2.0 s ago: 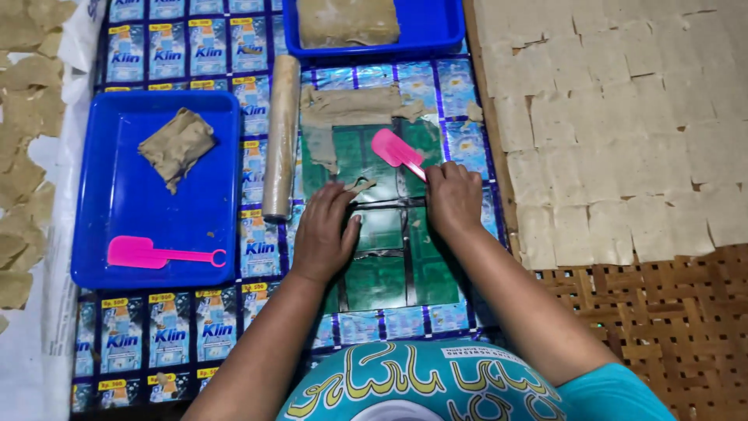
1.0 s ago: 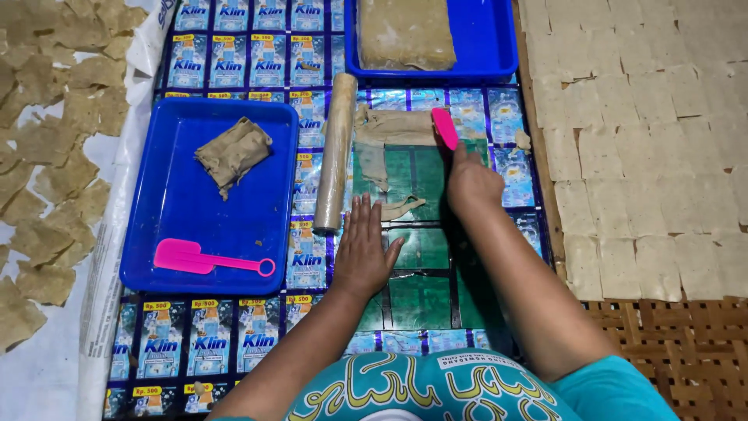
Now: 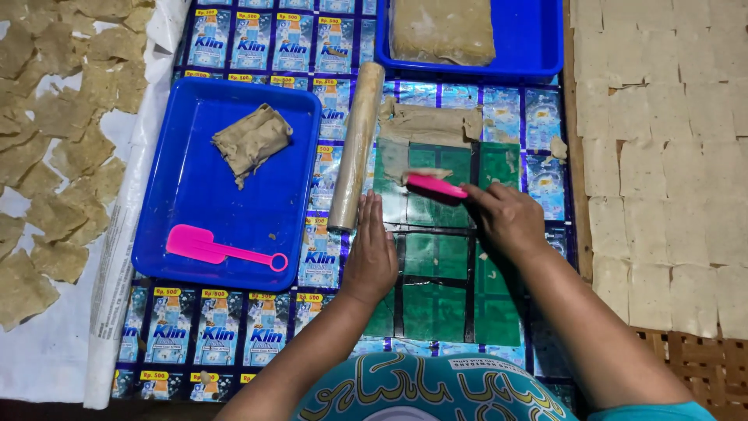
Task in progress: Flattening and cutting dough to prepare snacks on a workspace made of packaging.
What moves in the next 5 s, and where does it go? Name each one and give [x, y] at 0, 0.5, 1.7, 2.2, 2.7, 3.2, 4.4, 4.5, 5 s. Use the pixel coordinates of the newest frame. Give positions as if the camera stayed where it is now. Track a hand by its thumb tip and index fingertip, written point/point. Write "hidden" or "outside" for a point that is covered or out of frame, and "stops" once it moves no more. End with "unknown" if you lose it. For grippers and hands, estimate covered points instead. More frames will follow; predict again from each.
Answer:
pink plastic spatula: [446, 188] [409, 165] [485, 100] [484, 165] [511, 188] [513, 199] stops
plastic-wrapped rolling pin: [356, 147] [356, 147] [356, 147] [356, 147] [361, 136] [435, 148] [432, 164] [430, 170] [427, 190]
sheet of tan dough: [425, 126] [425, 126] [440, 118] [439, 141] [431, 154] stops
left hand: [386, 232]/[378, 197] [386, 230]/[380, 196] [409, 109]/[422, 92] [414, 161]/[418, 156] [345, 189]/[329, 151] [407, 169]/[418, 132] [388, 133]/[385, 118] [386, 138]/[382, 116] [392, 174]/[381, 154]
right hand: [480, 202]/[463, 188] [444, 186]/[426, 167] [512, 108]/[504, 105] [518, 181]/[510, 176] [531, 209]/[546, 191] [465, 125]/[482, 131] [475, 140]/[476, 106] [472, 144]/[477, 112] [467, 175]/[480, 144]

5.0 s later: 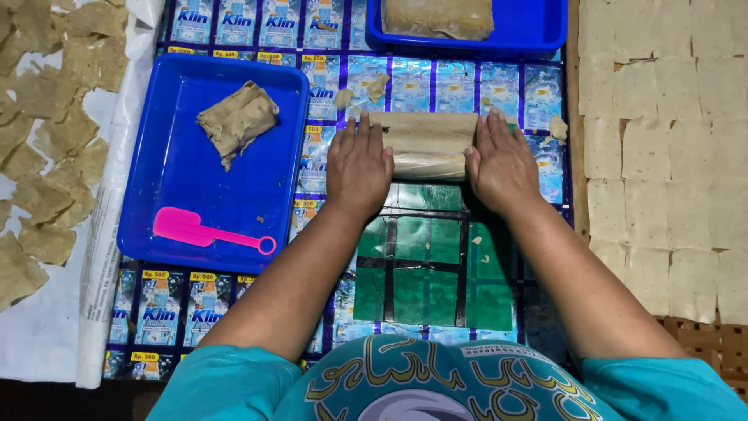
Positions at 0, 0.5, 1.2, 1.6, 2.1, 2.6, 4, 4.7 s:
plastic-wrapped rolling pin: [425, 165] [424, 178] [421, 126] [419, 137] [420, 172] [420, 179] [418, 109] [421, 162]
left hand: [389, 148]/[378, 127] [388, 155]/[374, 129] [379, 76]/[360, 39] [376, 119]/[367, 84] [381, 169]/[373, 139] [384, 195]/[371, 157] [379, 82]/[362, 39] [384, 179]/[376, 161]
right hand: [468, 149]/[482, 117] [465, 155]/[482, 122] [466, 72]/[488, 36] [457, 121]/[474, 90] [457, 171]/[475, 137] [451, 198]/[477, 155] [448, 67]/[472, 27] [453, 193]/[463, 159]

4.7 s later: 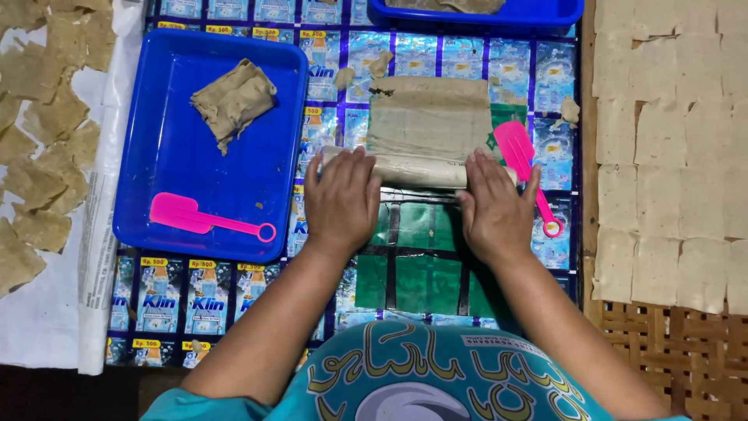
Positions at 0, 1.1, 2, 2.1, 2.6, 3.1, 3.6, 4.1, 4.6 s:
pink plastic spatula: [524, 167] [522, 173] [478, 232] [477, 228] [481, 192] [482, 146] [431, 203] [415, 207] [418, 159]
plastic-wrapped rolling pin: [420, 170] [353, 139] [348, 141] [349, 141] [349, 135] stops
left hand: [382, 179]/[374, 159] [355, 203]/[327, 170] [351, 206]/[336, 180] [351, 207]/[335, 179] [352, 204]/[336, 176] stops
right hand: [456, 192]/[468, 156] [519, 196]/[536, 182] [472, 258]/[480, 255] [472, 255]/[480, 248] [475, 218]/[483, 216] [477, 171]/[486, 171] [429, 230]/[440, 224] [413, 236]/[423, 228] [417, 187]/[427, 180]

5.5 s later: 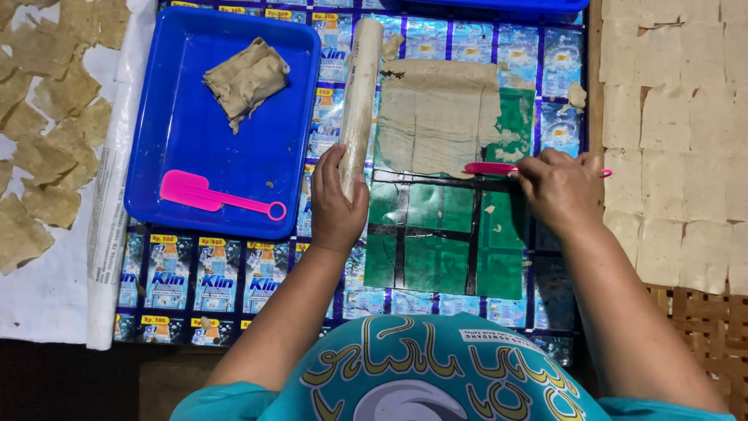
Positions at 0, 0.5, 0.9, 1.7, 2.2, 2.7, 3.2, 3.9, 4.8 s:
pink plastic spatula: [505, 170] [449, 165] [514, 129] [466, 124] [501, 123] [508, 186] [540, 147] [478, 212] [498, 181]
right hand: [519, 173]/[523, 173] [463, 170]/[467, 169] [531, 134]/[532, 130] [484, 127]/[488, 128] [517, 144]/[515, 128] [519, 211]/[501, 185] [546, 165]/[551, 161] [481, 228]/[485, 231] [508, 217]/[501, 179]

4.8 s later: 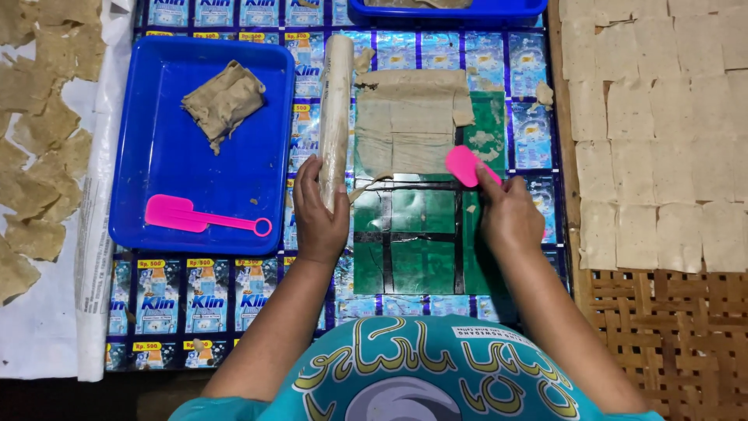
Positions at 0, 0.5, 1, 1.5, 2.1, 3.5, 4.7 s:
pink plastic spatula: [476, 172] [479, 190] [470, 156] [474, 162] [491, 165] stops
plastic-wrapped rolling pin: [334, 123] [313, 125] stops
cut square of dough: [421, 153] [421, 153] [427, 146] [378, 135] [403, 147] [648, 265] [590, 279]
left hand: [340, 186]/[323, 161] [430, 201]/[414, 159] [433, 160]/[431, 154] [359, 115]/[357, 116] [371, 124]/[370, 124] [552, 255]/[546, 252] [565, 275]/[559, 260]
right hand: [490, 206]/[479, 170] [488, 199]/[476, 192] [485, 171]/[474, 168] [467, 179]/[475, 155] [432, 154]/[429, 141] [674, 276]/[678, 266] [601, 309]/[612, 298]

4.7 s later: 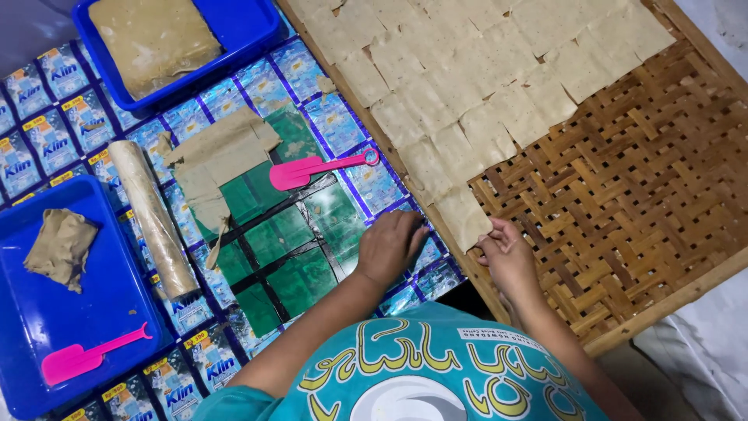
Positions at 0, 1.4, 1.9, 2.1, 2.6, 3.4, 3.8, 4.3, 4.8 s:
pink plastic spatula: [316, 168] [316, 168] [316, 168] [316, 168] [316, 168] [304, 173] [248, 165] [253, 207] [220, 209]
left hand: [426, 229]/[418, 218] [448, 260]/[409, 196] [447, 261]/[412, 197] [446, 265]/[411, 200] [322, 272]/[287, 242] [213, 267]/[183, 246] [214, 264]/[183, 245] [215, 262]/[189, 245] [214, 264]/[209, 254]
right hand: [482, 239]/[490, 223] [462, 279]/[461, 262] [466, 279]/[466, 261] [465, 282]/[466, 267] [355, 234]/[342, 221] [319, 204]/[318, 208] [284, 211]/[277, 177] [294, 197]/[278, 198] [265, 212]/[243, 207]

